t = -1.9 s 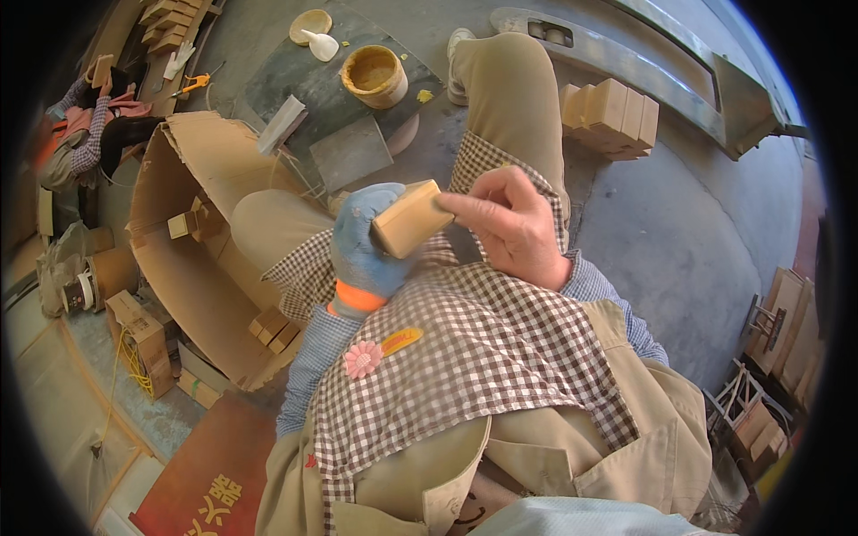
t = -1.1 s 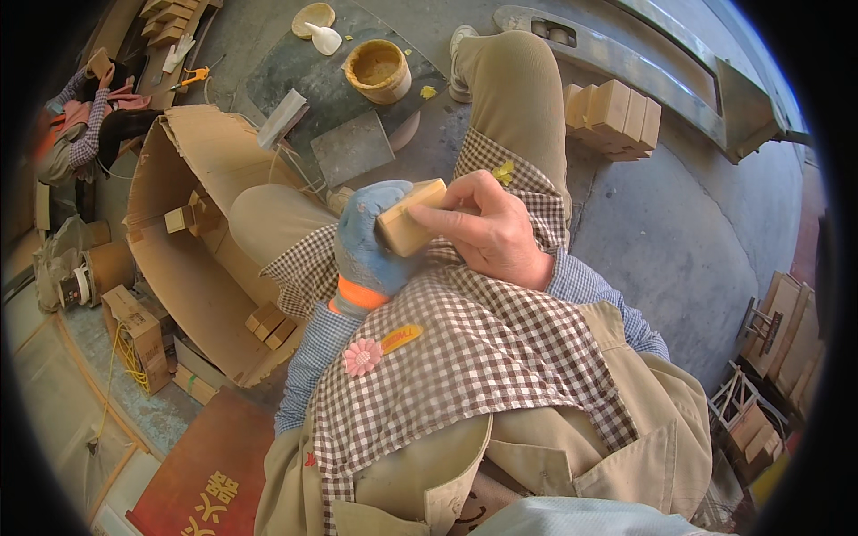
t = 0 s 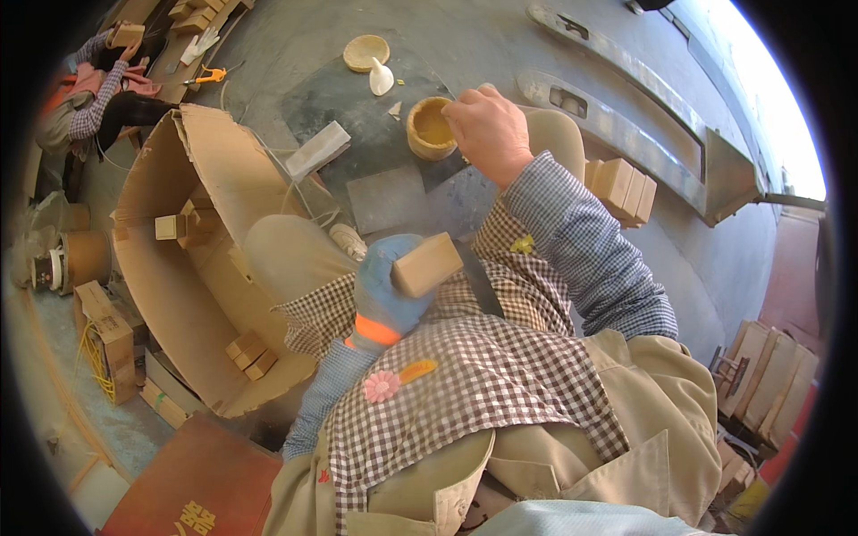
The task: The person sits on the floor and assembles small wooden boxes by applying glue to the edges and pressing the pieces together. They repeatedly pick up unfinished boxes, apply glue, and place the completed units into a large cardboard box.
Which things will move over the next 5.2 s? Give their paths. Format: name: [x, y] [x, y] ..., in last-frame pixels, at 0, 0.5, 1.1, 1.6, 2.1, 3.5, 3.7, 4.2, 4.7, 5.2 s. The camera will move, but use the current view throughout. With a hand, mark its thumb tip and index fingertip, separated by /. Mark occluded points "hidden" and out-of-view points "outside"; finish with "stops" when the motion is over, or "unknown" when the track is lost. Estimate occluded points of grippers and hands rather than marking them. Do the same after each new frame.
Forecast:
small wooden box: [426, 264] [428, 263] [420, 254] [414, 227] [411, 232] [408, 221] stops
small metal scraper blade: hidden hidden [454, 112] [445, 205] [475, 138] [453, 174] [437, 194] [412, 228] stops
left hand: [435, 279]/[414, 249] [435, 277]/[416, 245] [432, 269]/[406, 237] [424, 236]/[393, 210] [421, 242]/[391, 217] [420, 231]/[389, 206] [421, 228]/[391, 202] [429, 235]/[398, 207] stops
right hand: [453, 120]/[453, 117] [452, 120]/[449, 118] [471, 114]/[466, 105] [462, 218]/[453, 203] [483, 156]/[476, 143] [477, 184]/[459, 175] [463, 212]/[446, 192] [456, 250]/[427, 233] [459, 246]/[429, 225] [445, 238]/[424, 223]

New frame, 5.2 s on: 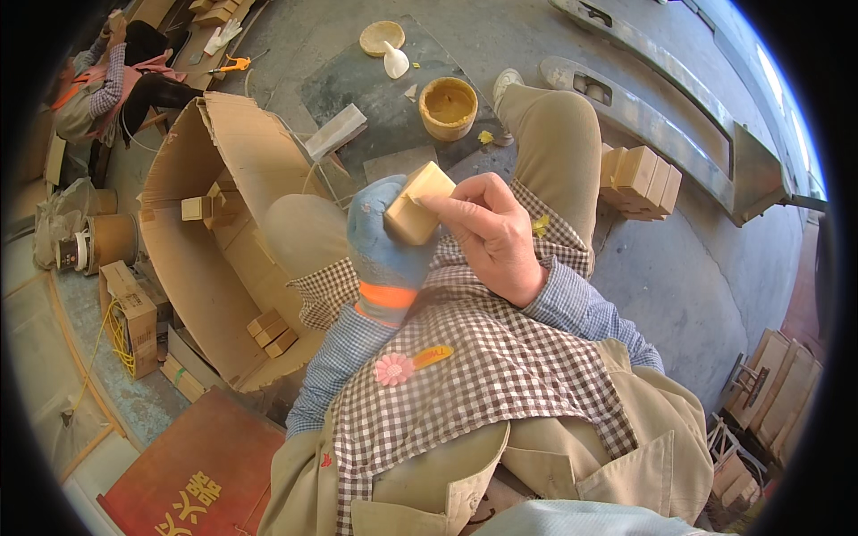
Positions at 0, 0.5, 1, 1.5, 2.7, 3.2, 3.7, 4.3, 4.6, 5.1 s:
small wooden box: [420, 202] [418, 202] [418, 204] [415, 203] [415, 206] [414, 209] [415, 212] [413, 210] [417, 212] [356, 234]
small metal scraper blade: [418, 201] [422, 197] [409, 209] [409, 203] hidden [436, 177] [424, 191] [433, 161] [438, 146] [425, 179]
left hand: [436, 212]/[400, 185] [437, 213]/[398, 185] [438, 213]/[402, 187] [436, 214]/[399, 188] [433, 214]/[401, 188] [430, 219]/[410, 191] [437, 224]/[404, 196] [430, 223]/[406, 196] [435, 223]/[399, 193] [386, 246]/[342, 219]
right hand: [450, 217]/[427, 201] [446, 221]/[427, 199] [439, 228]/[419, 211] [441, 223]/[419, 206] [433, 228]/[410, 214] [457, 200]/[444, 179] [458, 212]/[433, 191] [455, 207]/[434, 194] [429, 200]/[446, 149] [439, 190]/[430, 177]

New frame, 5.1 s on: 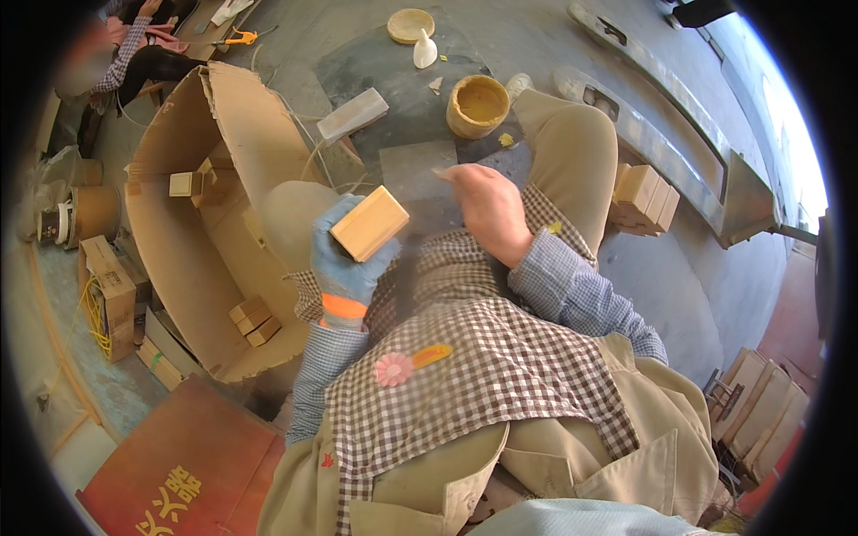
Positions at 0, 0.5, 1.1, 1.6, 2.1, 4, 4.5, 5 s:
small wooden box: [369, 224] [355, 187] [381, 180] [383, 183] [386, 185] [393, 184] [378, 186] [386, 185]
small metal scraper blade: [442, 174] [432, 188] [507, 194] [386, 213] [428, 228] hidden hidden hidden
gray sanding pad: [417, 170] [426, 167] [457, 160] [372, 161] [398, 169] [429, 174] [386, 157] [394, 148]
left hand: [399, 239]/[356, 207] [370, 215]/[346, 176] [390, 208]/[376, 162] [392, 191]/[384, 153] [395, 189]/[399, 159] [407, 204]/[392, 165] [404, 192]/[391, 157] [406, 202]/[399, 148]
right hand: [456, 187]/[448, 173] [451, 187]/[426, 167] [493, 203]/[476, 159] [420, 200]/[375, 172] [442, 204]/[388, 180] [449, 183]/[455, 168] [392, 165]/[402, 151] [404, 166]/[407, 152]

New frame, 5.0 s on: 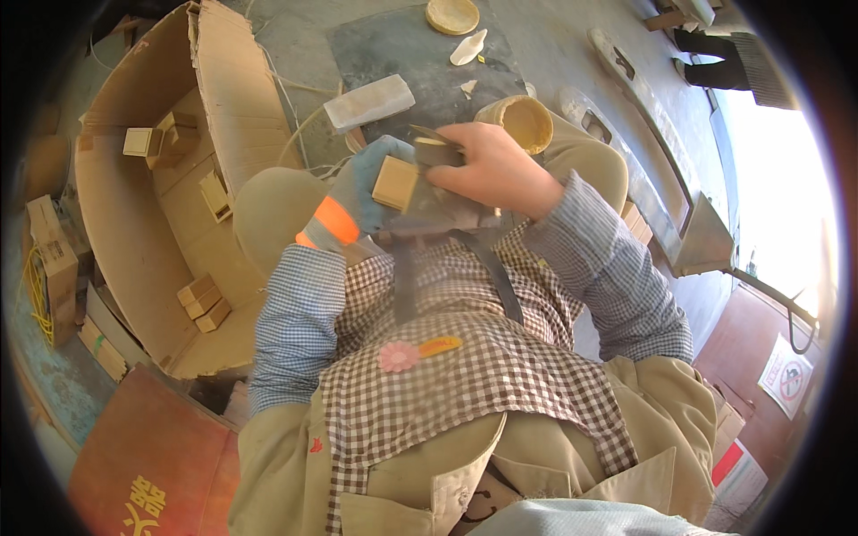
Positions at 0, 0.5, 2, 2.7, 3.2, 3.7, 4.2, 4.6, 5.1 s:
small wooden box: [397, 184] [407, 188] [622, 294] [522, 292] [609, 377] [620, 409] [666, 378] [678, 371] [525, 281]
small metal scraper blade: hidden hidden [422, 331] [436, 290] [441, 175] [463, 188] [491, 206] [544, 186] [514, 202]
gray sanding pad: [437, 155] [460, 163] [429, 244] [445, 227] [424, 155] [429, 161] [434, 176] stops
left hand: [415, 206]/[419, 147] [417, 209]/[418, 165] [423, 222]/[401, 199] [420, 226]/[399, 189] [397, 239]/[359, 226] [418, 233]/[375, 211] [446, 234]/[426, 207] [471, 255]/[455, 212] [329, 171]/[391, 149]
right hand: [436, 173]/[433, 156] [453, 182]/[450, 163] [449, 279]/[429, 246] [449, 260]/[436, 231] [449, 188]/[435, 157] [442, 171]/[438, 155] [441, 244]/[484, 181] [525, 181]/[487, 182] [512, 203]/[464, 202]

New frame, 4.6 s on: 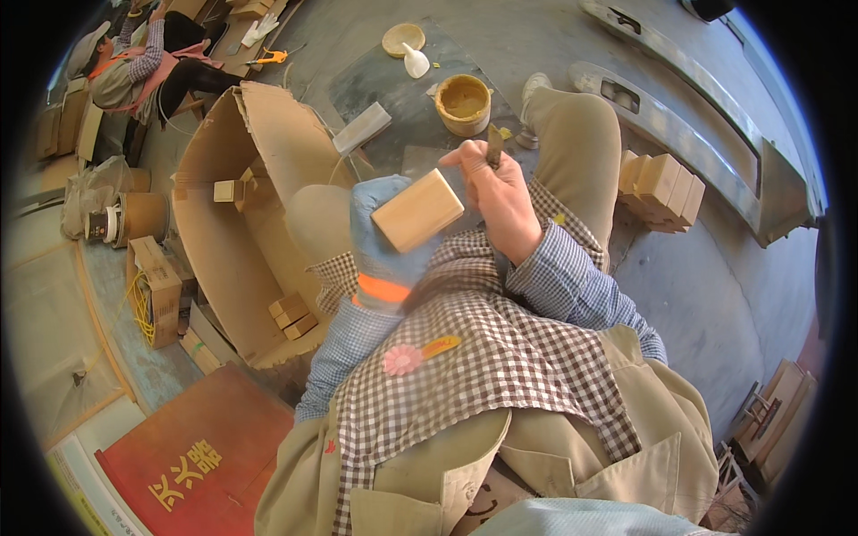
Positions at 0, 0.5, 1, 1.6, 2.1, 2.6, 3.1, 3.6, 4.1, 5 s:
small wooden box: [417, 210] [353, 200] [296, 197] [215, 271] [196, 286] [202, 275] [315, 238] [305, 230] stops
small metal scraper blade: [495, 146] [479, 171] [475, 167] [475, 163] [435, 161] [439, 165] [433, 159] [422, 145] [424, 145] [386, 189]
small wooden box with yellow sticker: [286, 306] [286, 306] [286, 306] [286, 306] [286, 306] [286, 306] [286, 306] [286, 306] [291, 291] [241, 247]
left hand: [445, 227]/[404, 188] [323, 183]/[366, 158] [299, 191]/[323, 162] [240, 262]/[242, 253] [253, 276]/[267, 257] [262, 273]/[271, 259] [354, 232]/[360, 256] [310, 289]/[300, 314] [306, 299]/[293, 304] [293, 246]/[292, 247]
right hand: [466, 146]/[441, 160] [467, 171]/[437, 185] [455, 168]/[439, 183] [454, 172]/[449, 185] [414, 173]/[418, 185] [419, 176]/[423, 186] [416, 172]/[422, 182] [409, 157]/[418, 167] [413, 160]/[421, 167] [357, 205]/[365, 191]

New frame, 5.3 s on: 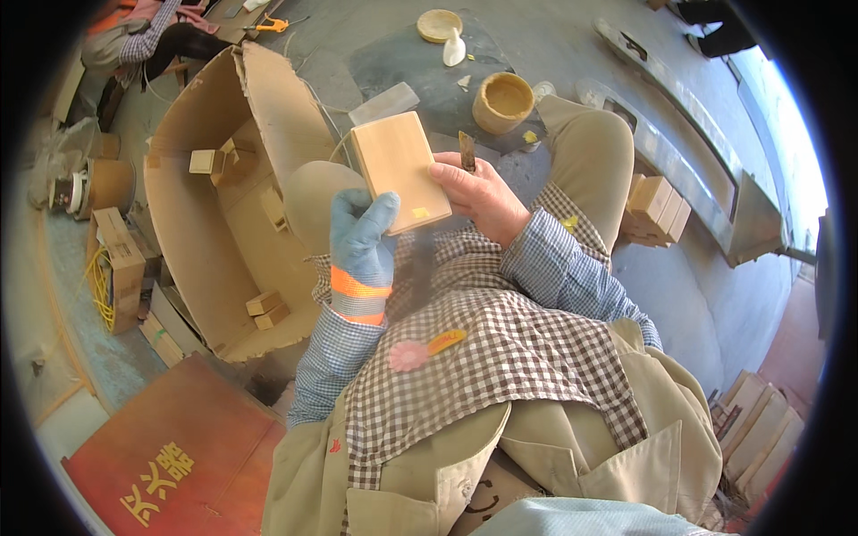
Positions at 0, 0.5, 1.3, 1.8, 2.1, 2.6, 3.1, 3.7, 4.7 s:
small metal scraper blade: [466, 150] [490, 153] [543, 177] [560, 174] [570, 178] [589, 188] [608, 198] hidden hidden
small wooden box with yellow sticker: [399, 173] [484, 183] [576, 180] [615, 196] [633, 192] [676, 212] [686, 221] [756, 237] [700, 253]
left hand: [385, 197]/[375, 197] [409, 166]/[384, 142] [433, 203]/[412, 180] [483, 234]/[451, 199] [523, 245]/[492, 196] [574, 268]/[549, 196] [559, 224]/[553, 185] [648, 244]/[641, 172] [576, 212]/[563, 166]
right hand: [431, 166]/[417, 168] [461, 169]/[434, 168] [520, 191]/[486, 169] [543, 179]/[504, 165] [550, 164]/[499, 159] [582, 170]/[528, 151] [577, 245]/[562, 159] [667, 239]/[677, 204] [705, 271]/[704, 270]

